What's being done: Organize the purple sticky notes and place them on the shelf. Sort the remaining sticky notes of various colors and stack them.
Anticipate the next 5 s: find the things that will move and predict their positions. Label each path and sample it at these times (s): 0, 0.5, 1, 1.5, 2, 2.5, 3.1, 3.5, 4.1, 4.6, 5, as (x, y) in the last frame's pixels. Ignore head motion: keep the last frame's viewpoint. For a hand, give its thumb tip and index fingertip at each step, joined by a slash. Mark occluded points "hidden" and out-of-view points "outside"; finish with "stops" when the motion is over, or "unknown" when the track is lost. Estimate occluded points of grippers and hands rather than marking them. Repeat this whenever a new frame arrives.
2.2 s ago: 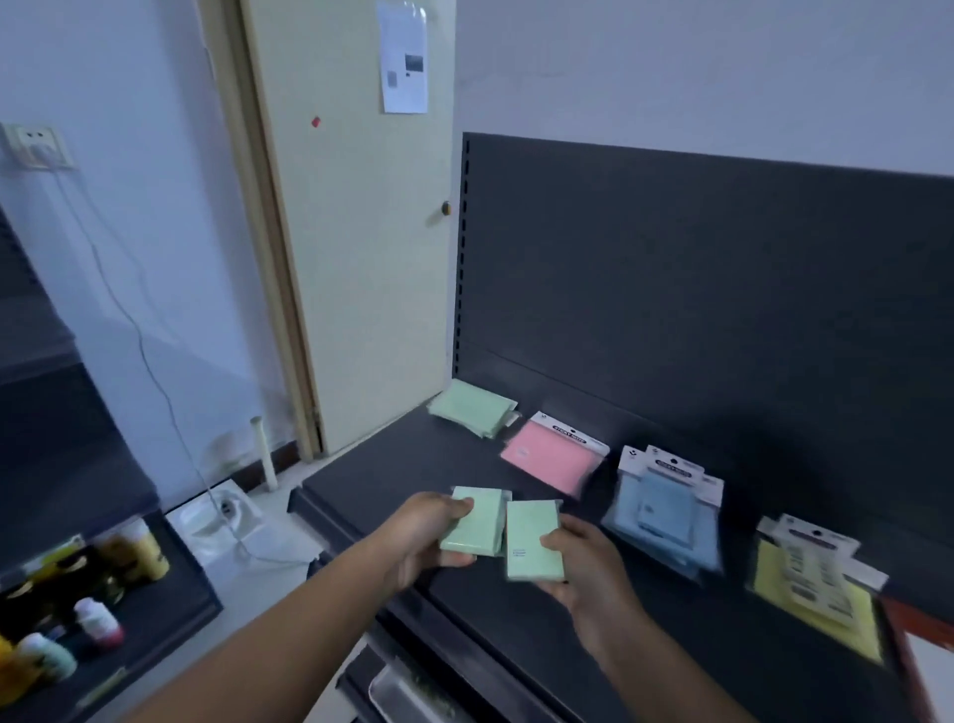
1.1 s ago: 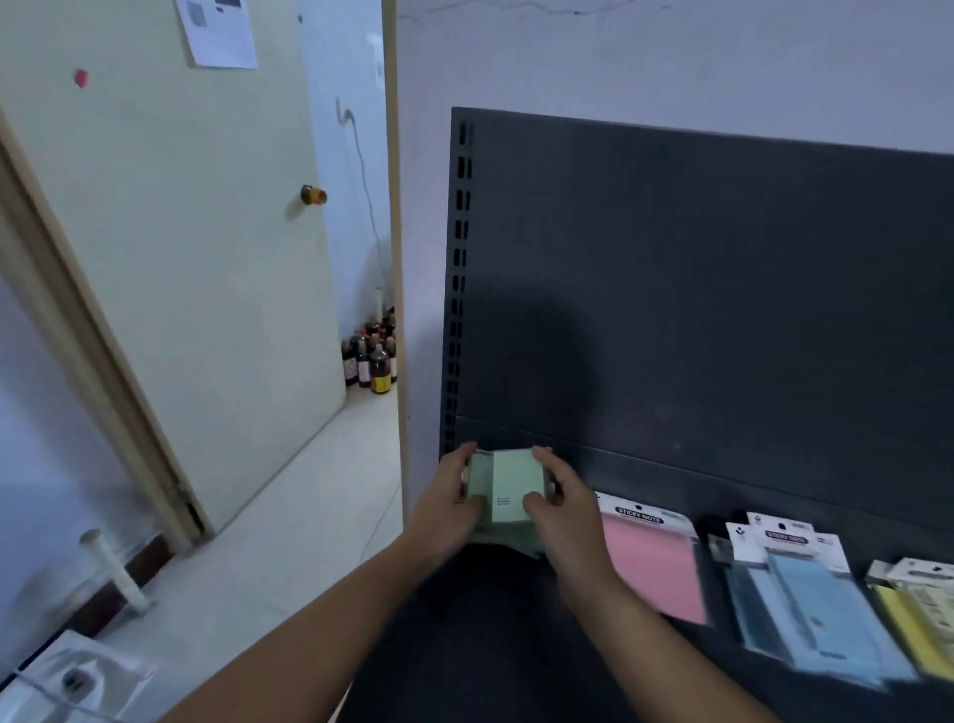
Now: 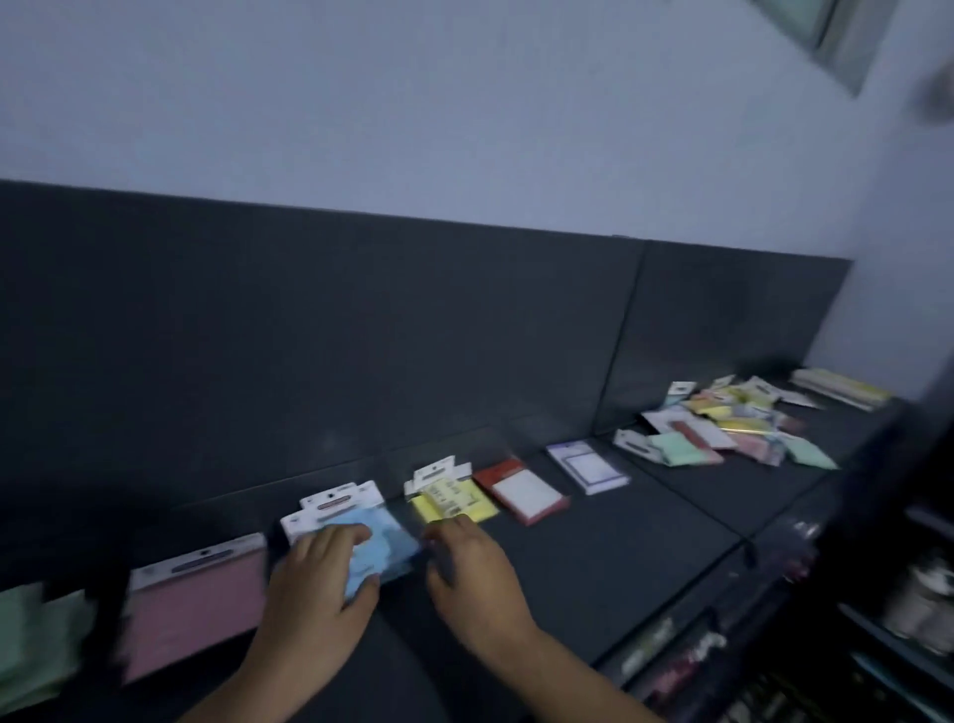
red and white note pack: hidden (789, 422) (789, 422) (789, 422) (789, 422) (797, 420) (780, 432) (775, 427) (781, 367) (740, 396) (759, 463)
red and white note pack: (797, 400) (797, 400) (797, 400) (797, 400) (797, 400) (797, 400) (790, 397) (800, 401) (786, 368) (745, 364) (747, 429)
left hand: (382, 579)/(378, 549) (771, 547)/(756, 509) (746, 469)/(732, 446) (800, 449)/(791, 433) (823, 435)/(816, 433) (783, 428)/(793, 407) (773, 416)/(775, 407) (766, 407)/(769, 409) (781, 363)/(776, 362) (739, 390)/(733, 391) (761, 456)/(744, 453)
right hand: (436, 557)/(420, 528) (859, 566)/(829, 540) (803, 476)/(788, 462) (848, 460)/(833, 450) (879, 445)/(863, 435) (839, 419)/(827, 413) (801, 402)/(793, 385) (802, 395)/(804, 387) (799, 358)/(795, 349) (768, 363)/(766, 359) (778, 436)/(749, 413)

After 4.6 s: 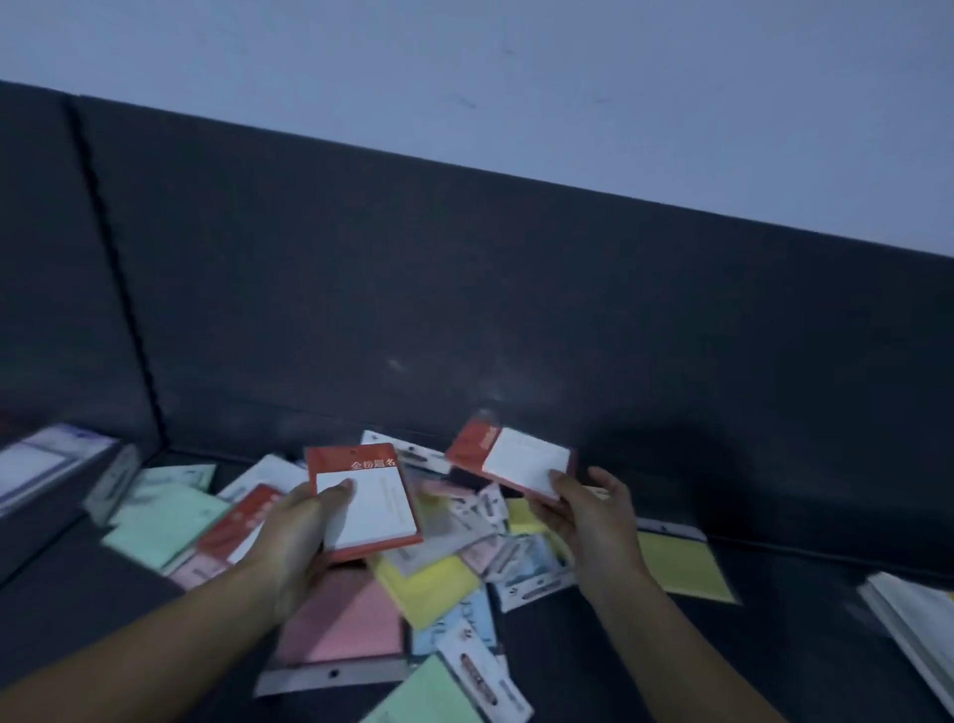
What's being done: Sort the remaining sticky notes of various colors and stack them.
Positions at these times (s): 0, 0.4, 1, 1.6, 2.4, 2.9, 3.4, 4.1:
red and white note pack: (362, 501) outside outside outside outside hidden hidden hidden
red and white note pack: (511, 456) outside outside outside outside stops
white sticky note pack: (265, 477) (265, 477) (265, 477) (265, 477) (265, 477) (265, 477) (265, 477) (317, 490)
left hand: (355, 485)/(366, 484) outside outside outside outside (15, 523)/(48, 504) (228, 569)/(262, 529) (325, 495)/(336, 456)
right hand: (548, 476)/(576, 467) outside outside outside outside (102, 625)/(142, 609) outside (344, 548)/(362, 515)

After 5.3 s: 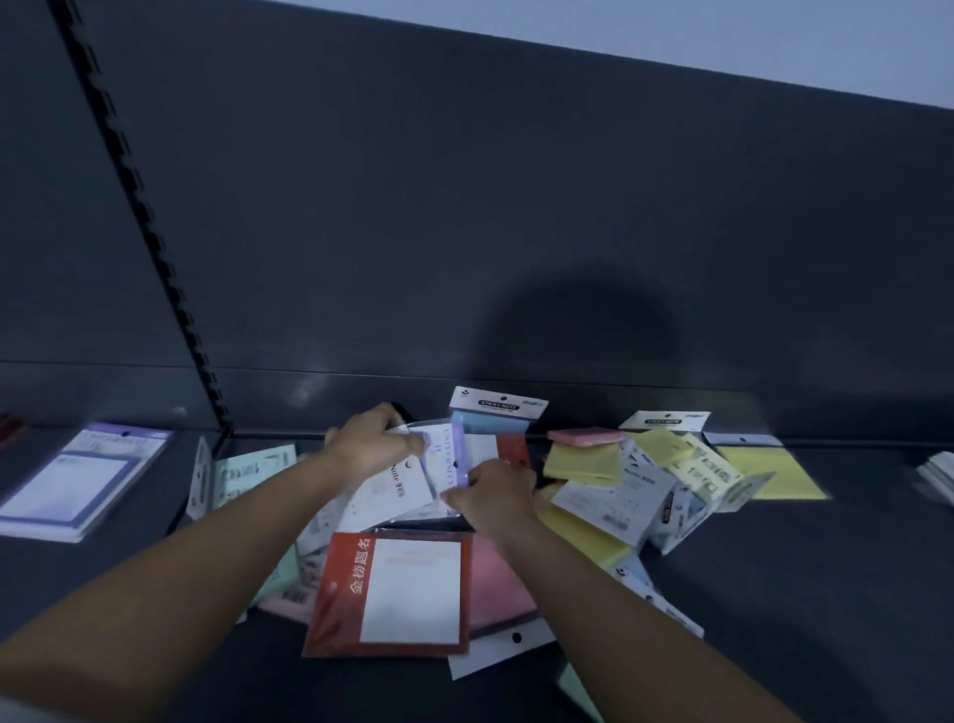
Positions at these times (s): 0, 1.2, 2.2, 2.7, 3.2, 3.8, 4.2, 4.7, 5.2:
purple-bordered note pack: (417, 470) (25, 478) outside hidden hidden hidden hidden hidden hidden
purple-bordered note pack: (444, 462) (132, 446) (74, 468) stops
large yellow sticky note pad: (584, 531) (584, 531) (584, 531) (584, 531) (571, 535) (531, 531) (442, 481) outside outside
small yellow sticky note pad: (583, 461) (583, 461) (583, 461) (583, 461) (583, 461) (548, 456) (522, 454) (205, 516) outside
white sticky note pack: (388, 489) (387, 564) stops
left hand: (425, 435)/(405, 436) (2, 481)/(19, 450) (92, 483)/(127, 442) (376, 535)/(402, 514) (578, 545)/(535, 490) (524, 509)/(494, 503) (417, 462)/(417, 464) outside outside
right hand: (444, 488)/(459, 492) (168, 431)/(148, 432) (128, 490)/(114, 457) (515, 561)/(488, 541) (644, 518)/(631, 519) (548, 453)/(597, 422) (531, 428)/(542, 405) (238, 500)/(262, 461) outside

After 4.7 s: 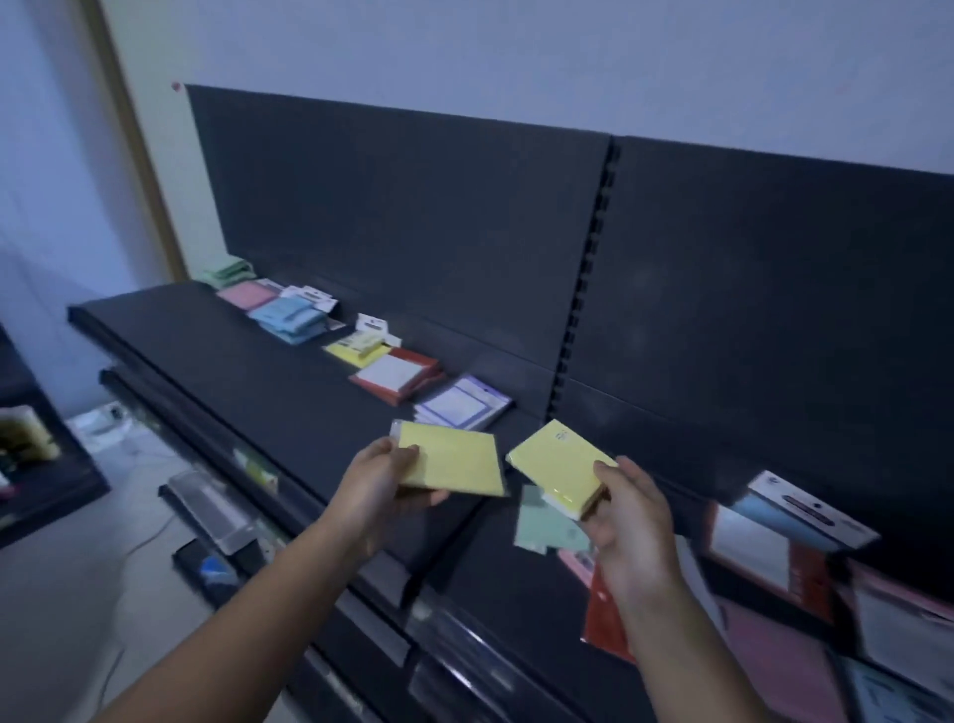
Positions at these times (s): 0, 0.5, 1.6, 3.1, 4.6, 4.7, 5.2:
large yellow sticky note pad: (449, 458) (220, 446) (327, 323) hidden hidden hidden hidden
small yellow sticky note pad: (562, 467) (316, 456) (352, 327) hidden hidden hidden hidden
small blue sticky note pack: outside outside outside outside outside outside (901, 686)
left hand: (416, 447)/(431, 445) (205, 452)/(226, 435) (319, 335)/(328, 315) (527, 603)/(550, 599) outside/(913, 683) outside/(939, 704) (873, 644)/(869, 644)
right hand: (592, 466)/(604, 450) (330, 464)/(353, 442) (360, 329)/(391, 319) outside outside outside outside

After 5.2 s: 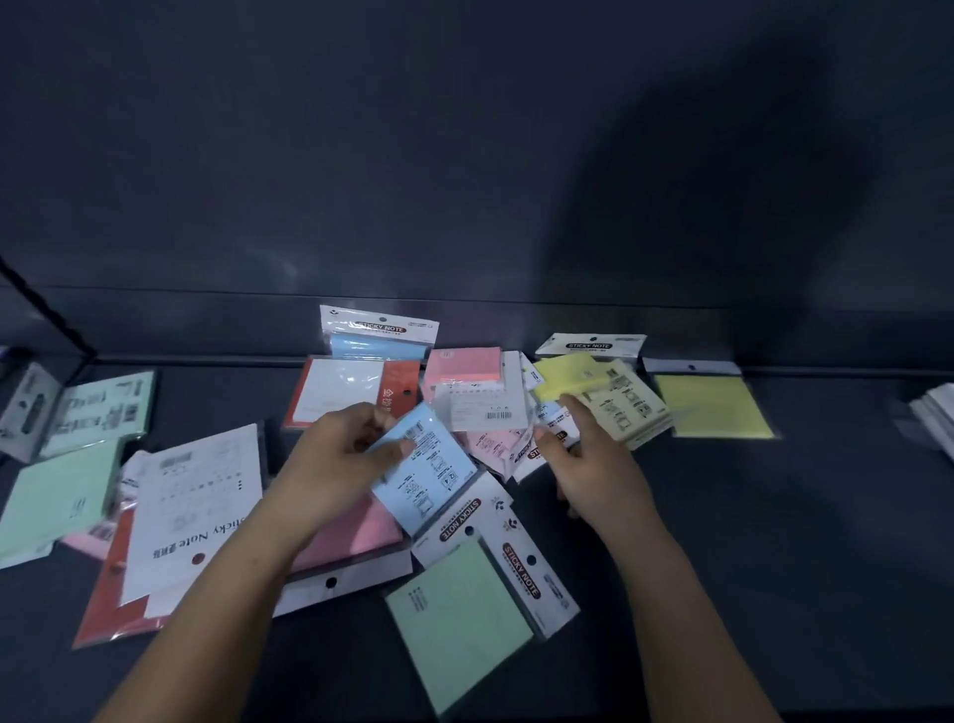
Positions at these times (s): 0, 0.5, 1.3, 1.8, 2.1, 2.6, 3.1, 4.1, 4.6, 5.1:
small blue sticky note pack: (428, 471) (360, 447) (356, 471) (368, 468) stops
small blue sticky note pack: (549, 432) (517, 443) (436, 449) (465, 451) (488, 430) (456, 396) outside outside outside outside
large blue sticky note pack: (379, 334) (379, 334) (379, 334) (379, 334) (385, 338) (318, 308) outside outside outside outside
left hand: (410, 443)/(404, 446) (334, 430)/(324, 400) (322, 471)/(322, 442) (366, 364)/(326, 338) (347, 323)/(331, 333) (237, 273)/(242, 284) outside outside outside outside
right hand: (532, 423)/(552, 398) (537, 428)/(554, 442) (457, 461)/(477, 412) (492, 444)/(510, 415) (506, 446)/(524, 404) (476, 416)/(497, 379) (148, 412)/(172, 391) outside outside outside

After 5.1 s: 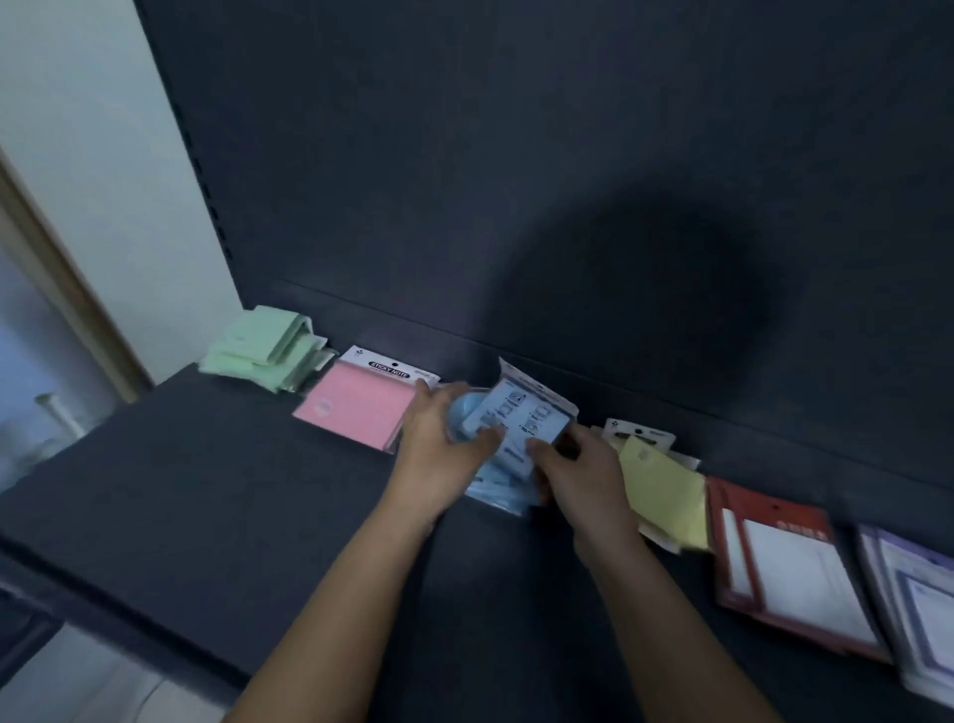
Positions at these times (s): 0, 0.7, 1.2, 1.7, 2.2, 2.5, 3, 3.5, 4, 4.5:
left hand: (516, 424)/(497, 387) (631, 529)/(620, 459) outside unknown
right hand: (529, 438)/(528, 417) (700, 536)/(712, 489) outside unknown

